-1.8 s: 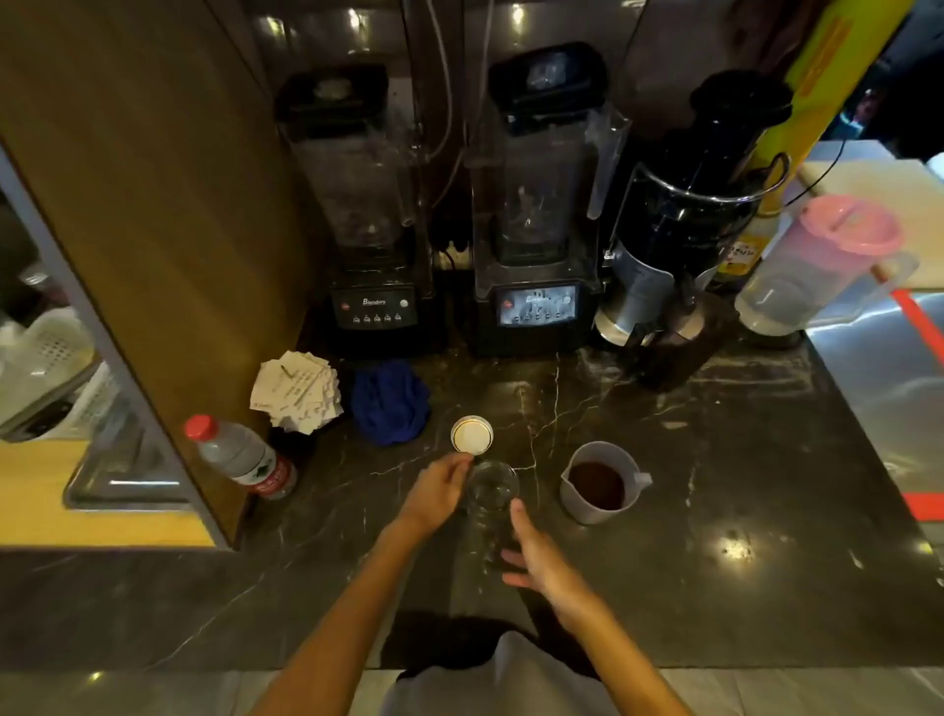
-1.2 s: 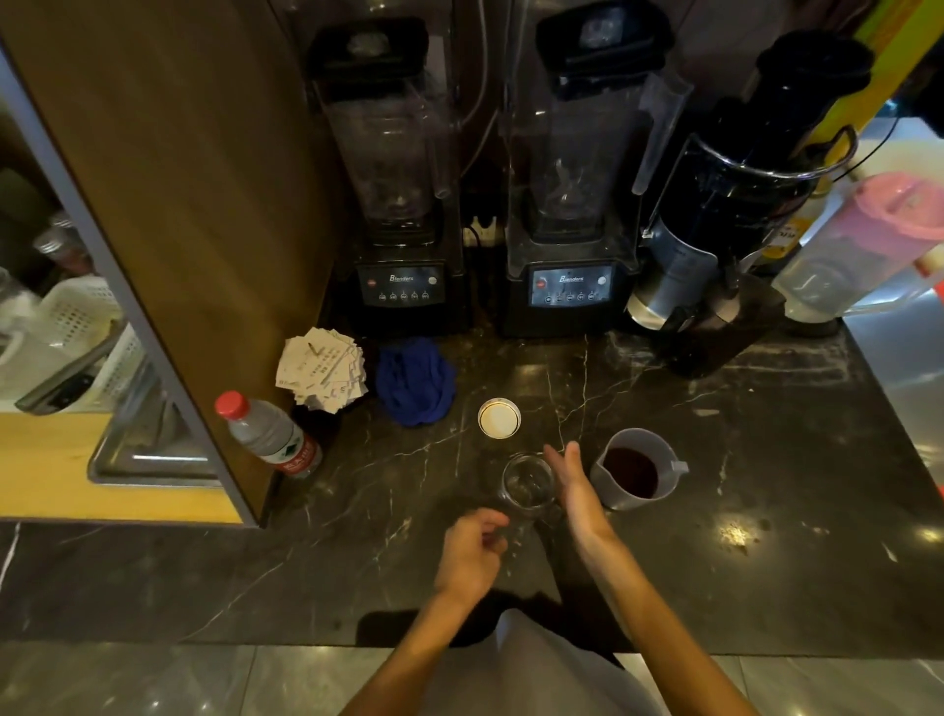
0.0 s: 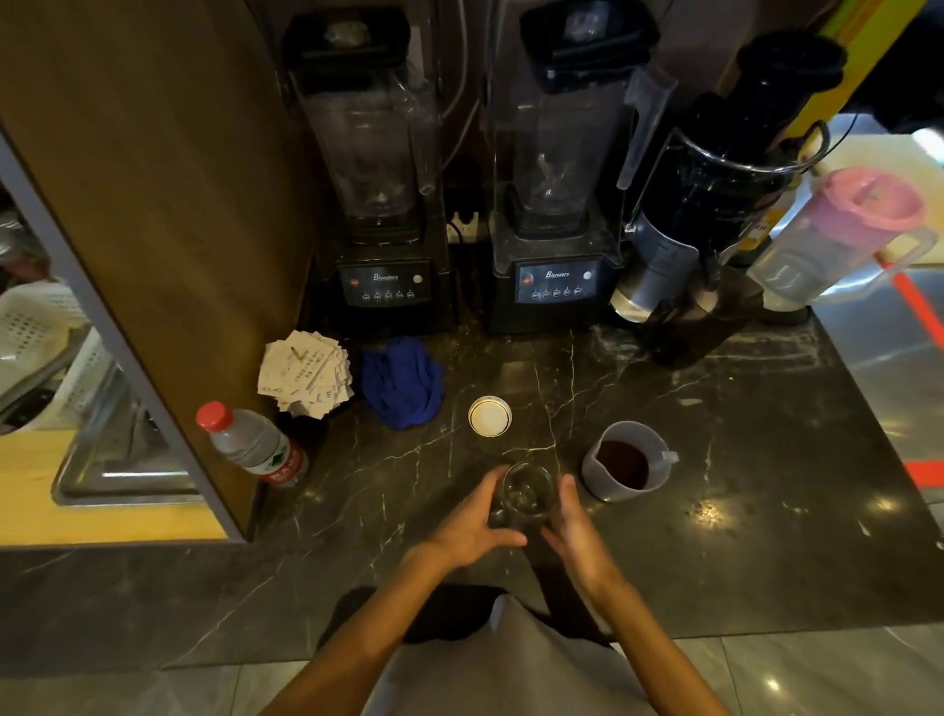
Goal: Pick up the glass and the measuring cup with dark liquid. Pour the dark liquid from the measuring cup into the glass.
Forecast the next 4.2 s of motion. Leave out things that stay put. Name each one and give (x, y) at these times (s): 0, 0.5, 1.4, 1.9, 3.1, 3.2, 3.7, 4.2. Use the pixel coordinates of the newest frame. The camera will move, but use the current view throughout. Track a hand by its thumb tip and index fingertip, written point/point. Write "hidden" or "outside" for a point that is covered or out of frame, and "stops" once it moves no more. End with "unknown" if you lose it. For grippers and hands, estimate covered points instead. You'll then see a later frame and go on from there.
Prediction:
clear glass jar: (524, 495) (526, 491) (530, 478) (547, 457) (665, 391) (662, 388) (669, 371) (691, 372)
translucent plastic measuring cup: (625, 462) (625, 462) (622, 461) (624, 474) (757, 373) (765, 370) (773, 340) (818, 338)
left hand: (524, 542)/(510, 466) (516, 533)/(517, 465) (521, 518)/(512, 501) (526, 481)/(527, 512) (631, 404)/(623, 442) (630, 404)/(623, 444) (633, 386)/(636, 423) (668, 376)/(671, 420)
right hand: (566, 480)/(533, 474) (622, 443)/(606, 435) (661, 469)/(639, 459) (662, 491)/(638, 483) (803, 352)/(737, 355) (801, 352)/(753, 377) (816, 311)/(742, 321) (786, 318)/(818, 348)

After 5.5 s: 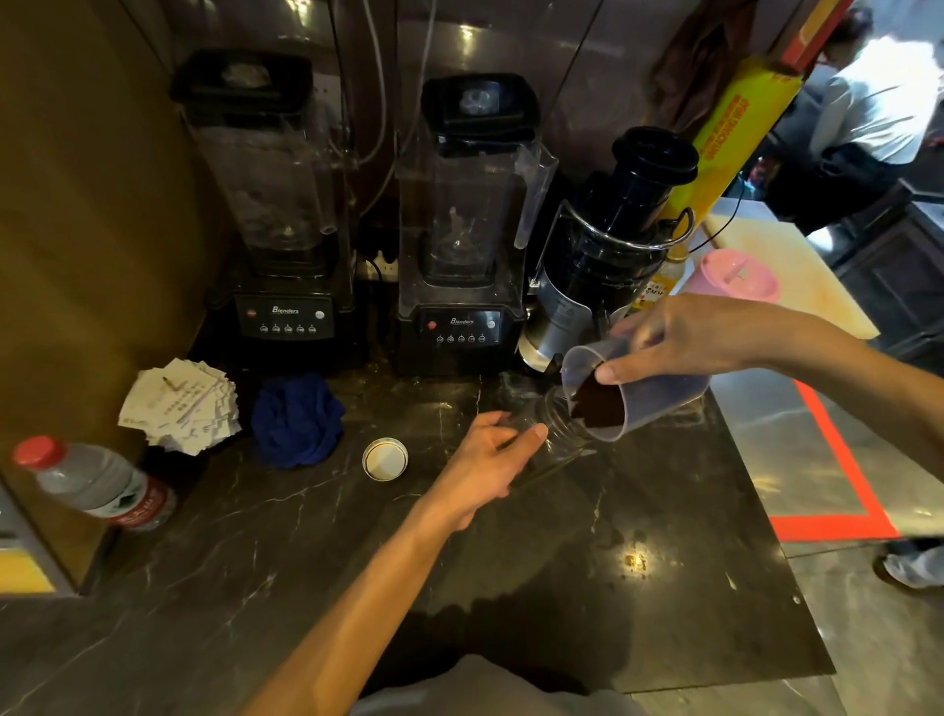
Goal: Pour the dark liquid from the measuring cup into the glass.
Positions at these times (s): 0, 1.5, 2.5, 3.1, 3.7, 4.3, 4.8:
clear glass jar: (547, 427) (554, 431) (554, 429) (560, 431) (544, 425) (504, 408) (534, 395)
translucent plastic measuring cup: (630, 387) (634, 389) (625, 378) (630, 382) (636, 391) (628, 391) (624, 349)
left hand: (548, 423)/(548, 454) (556, 424)/(554, 453) (556, 418)/(555, 444) (560, 420)/(558, 446) (534, 426)/(541, 453) (484, 411)/(480, 455) (525, 392)/(529, 424)
right hand: (595, 364)/(647, 390) (606, 378)/(642, 393) (609, 388)/(652, 387) (623, 399)/(664, 394) (646, 363)/(672, 398) (680, 366)/(632, 392) (592, 327)/(658, 346)

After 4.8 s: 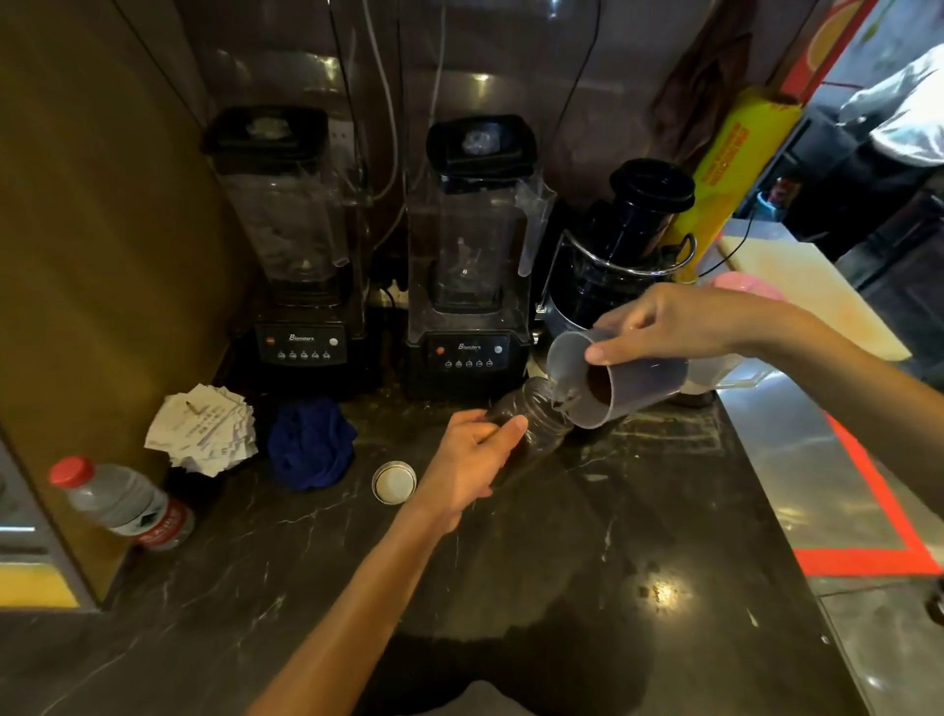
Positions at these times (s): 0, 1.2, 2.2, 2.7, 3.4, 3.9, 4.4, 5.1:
clear glass jar: (531, 419) (558, 428) (563, 437) (564, 435) (561, 439) (542, 434) (542, 435) (552, 435)
translucent plastic measuring cup: (614, 375) (629, 381) (633, 387) (636, 388) (630, 393) (642, 383) (630, 387) (620, 389)
left hand: (522, 417)/(527, 448) (557, 421)/(558, 444) (562, 427)/(561, 451) (565, 426)/(567, 454) (559, 430)/(561, 454) (532, 426)/(540, 454) (530, 429)/(539, 456) (549, 426)/(554, 456)
right hand: (581, 353)/(648, 372) (599, 377)/(643, 380) (609, 384)/(645, 387) (613, 388)/(654, 389) (611, 395)/(652, 395) (663, 346)/(650, 374) (638, 358)/(652, 392) (598, 387)/(643, 387)

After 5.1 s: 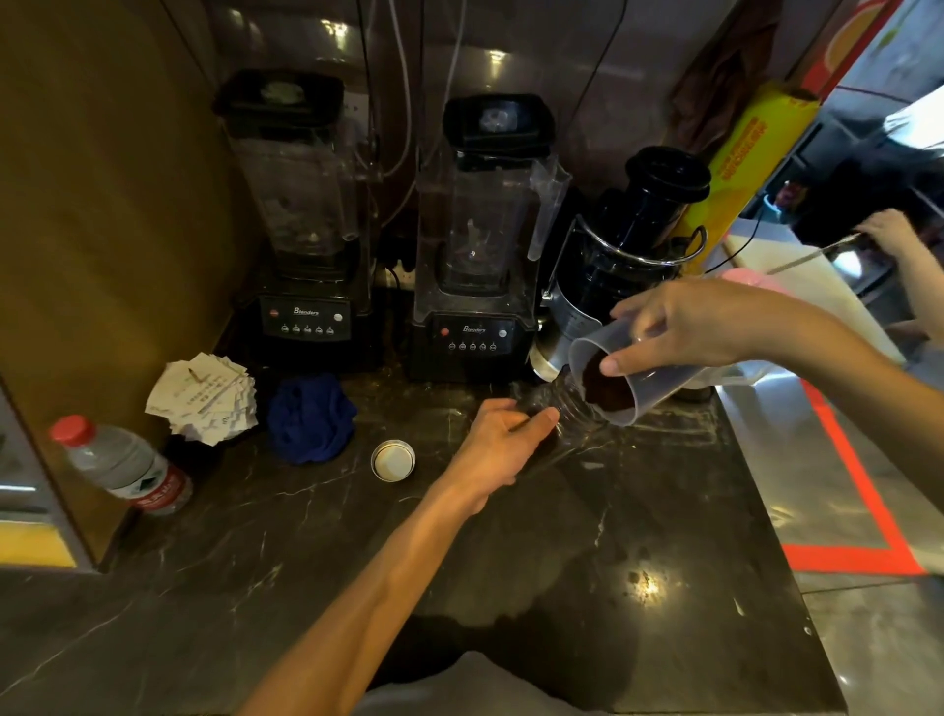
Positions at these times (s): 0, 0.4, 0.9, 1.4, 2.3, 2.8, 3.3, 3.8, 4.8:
clear glass jar: (558, 416) (558, 416) (560, 420) (563, 422) (562, 422) (532, 423) (518, 418) (536, 407) (556, 397)
translucent plastic measuring cup: (631, 371) (632, 369) (634, 374) (631, 378) (633, 375) (624, 394) (630, 406) (637, 358) (630, 338)
left hand: (555, 407)/(558, 437) (556, 407)/(557, 435) (559, 412)/(562, 441) (563, 413)/(561, 443) (562, 411)/(559, 442) (523, 421)/(515, 460) (500, 420)/(484, 464) (529, 392)/(525, 425) (553, 377)/(561, 405)
right hand: (612, 366)/(653, 370) (613, 362)/(650, 371) (614, 367)/(653, 374) (608, 376)/(638, 375) (613, 374)/(642, 381) (637, 364)/(641, 395) (683, 373)/(634, 383) (607, 328)/(670, 353) (583, 330)/(623, 344)

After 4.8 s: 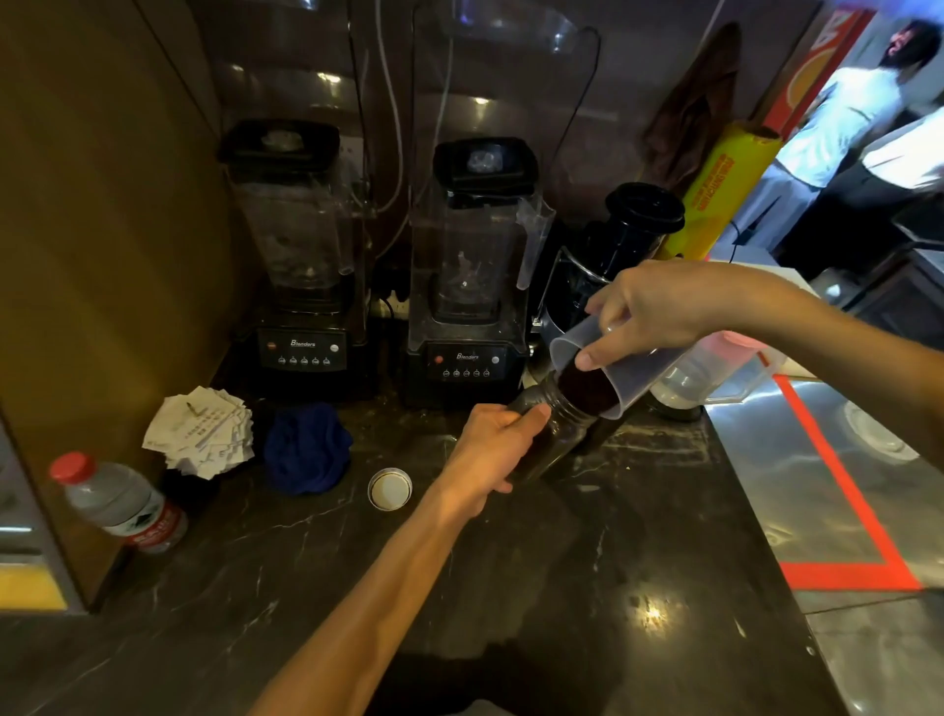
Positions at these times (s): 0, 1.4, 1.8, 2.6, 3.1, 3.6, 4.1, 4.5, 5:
clear glass jar: (549, 421) (547, 421) (549, 422) (549, 421) (550, 423) (549, 428) (498, 431) (499, 441) (530, 435)
translucent plastic measuring cup: (615, 363) (610, 360) (611, 364) (606, 360) (609, 366) (619, 370) (615, 430) (604, 414) (609, 370)
left hand: (545, 401)/(553, 428) (544, 404)/(544, 428) (547, 406)/(554, 428) (545, 403)/(547, 426) (549, 406)/(549, 429) (547, 412)/(551, 435) (481, 426)/(480, 470) (484, 435)/(495, 466) (519, 422)/(521, 465)
right hand: (571, 357)/(609, 369) (567, 368)/(613, 370) (566, 374)/(626, 367) (569, 363)/(608, 372) (566, 372)/(597, 373) (583, 351)/(622, 367) (655, 391)/(697, 442) (639, 382)/(604, 397) (587, 337)/(632, 361)

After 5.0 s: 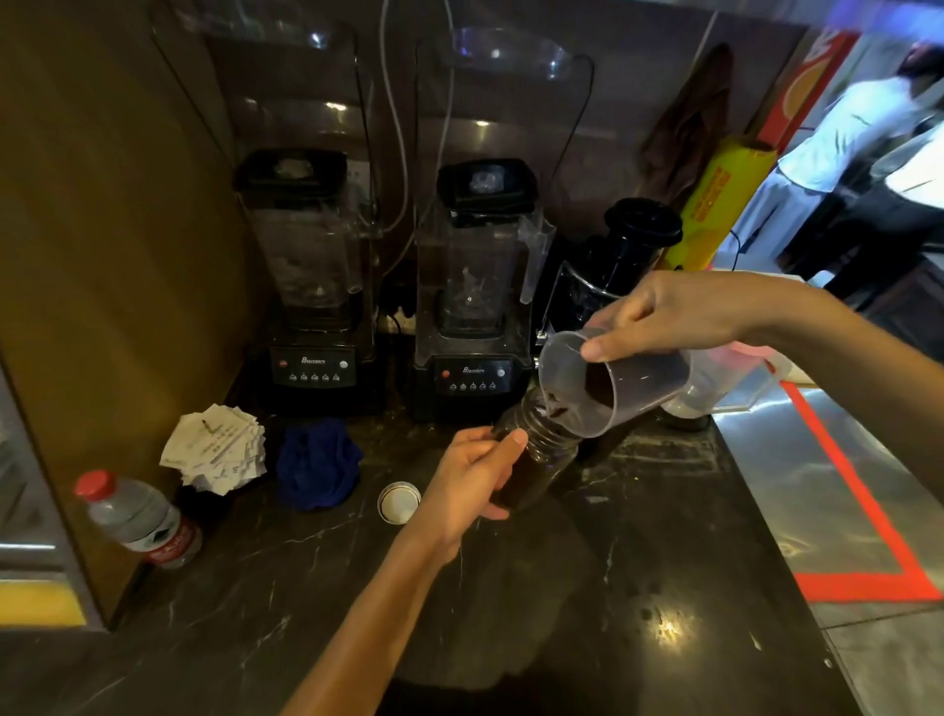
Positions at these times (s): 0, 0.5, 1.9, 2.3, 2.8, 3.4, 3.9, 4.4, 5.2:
clear glass jar: (534, 446) (543, 441) (547, 431) stops
translucent plastic measuring cup: (608, 381) (601, 375) (597, 365) (599, 369) (596, 368) stops
left hand: (523, 433)/(526, 475) (536, 421)/(543, 456) (542, 412)/(549, 442) (540, 414)/(548, 447) (539, 415)/(547, 443) (534, 414)/(544, 438) (536, 416)/(545, 441) (535, 415)/(542, 438) (531, 413)/(536, 437)
right hand: (585, 350)/(630, 372) (550, 374)/(604, 379) (560, 365)/(605, 369) (567, 369)/(613, 373) (552, 377)/(579, 378) (549, 376)/(587, 378) (550, 375)/(605, 375) (551, 373)/(601, 374) (544, 371)/(590, 374)

